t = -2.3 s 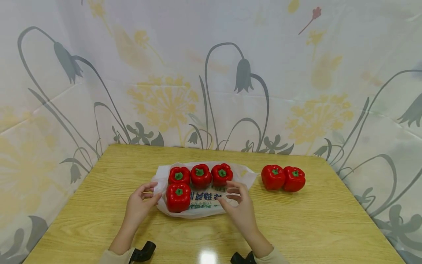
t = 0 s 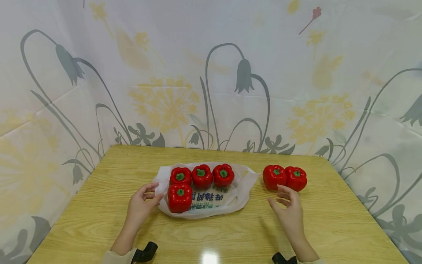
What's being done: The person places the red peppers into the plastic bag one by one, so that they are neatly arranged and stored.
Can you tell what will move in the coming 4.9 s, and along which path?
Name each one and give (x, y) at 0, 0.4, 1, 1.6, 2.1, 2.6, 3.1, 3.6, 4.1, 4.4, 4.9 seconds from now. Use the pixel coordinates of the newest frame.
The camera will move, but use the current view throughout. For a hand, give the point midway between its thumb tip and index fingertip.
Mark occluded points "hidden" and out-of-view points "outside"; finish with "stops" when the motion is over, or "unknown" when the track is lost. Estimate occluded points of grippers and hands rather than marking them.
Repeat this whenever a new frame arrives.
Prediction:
red bell pepper: (296, 179) (296, 179) (296, 179) (296, 179) (296, 179) (295, 178) (296, 179) (298, 179) (300, 178) (302, 176) (304, 174)
right hand: (274, 191) (281, 191) (290, 191) (297, 184) (300, 177) (297, 177) (300, 179) (301, 179) (304, 178) (306, 176) (309, 175)

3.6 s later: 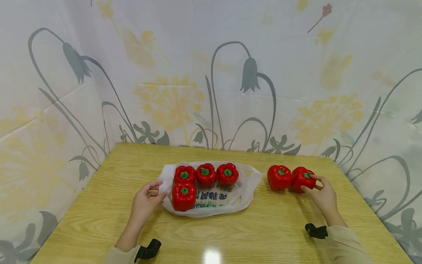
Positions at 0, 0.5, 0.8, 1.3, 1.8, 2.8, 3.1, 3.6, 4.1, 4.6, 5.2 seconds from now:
red bell pepper: (303, 180) (305, 179) (307, 177) (310, 175) (307, 174) (289, 174) (279, 173) (265, 174) (251, 176) (237, 179) (223, 185)
right hand: (307, 180) (310, 179) (312, 177) (315, 176) (313, 176) (295, 177) (287, 178) (272, 178) (258, 180) (244, 181) (229, 187)

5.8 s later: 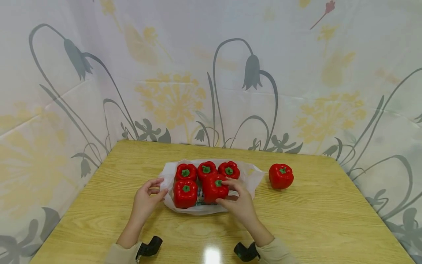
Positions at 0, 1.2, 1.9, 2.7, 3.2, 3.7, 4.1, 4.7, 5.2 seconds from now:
right hand: (220, 190) (214, 193) (221, 190) (236, 185) (246, 184) (255, 184) (263, 183) (274, 182) (281, 182)

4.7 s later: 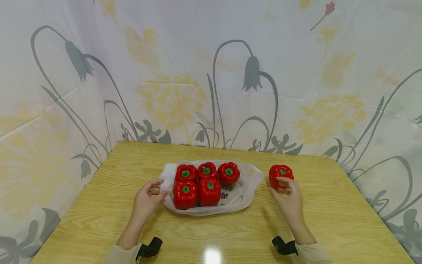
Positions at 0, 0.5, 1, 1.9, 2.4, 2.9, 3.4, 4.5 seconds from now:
red bell pepper: (281, 176) (281, 176) (281, 176) (281, 177) (282, 177) (281, 173) (281, 170) (268, 163)
right hand: (274, 183) (281, 183) (284, 181) (283, 179) (284, 180) (284, 177) (284, 174) (273, 171)

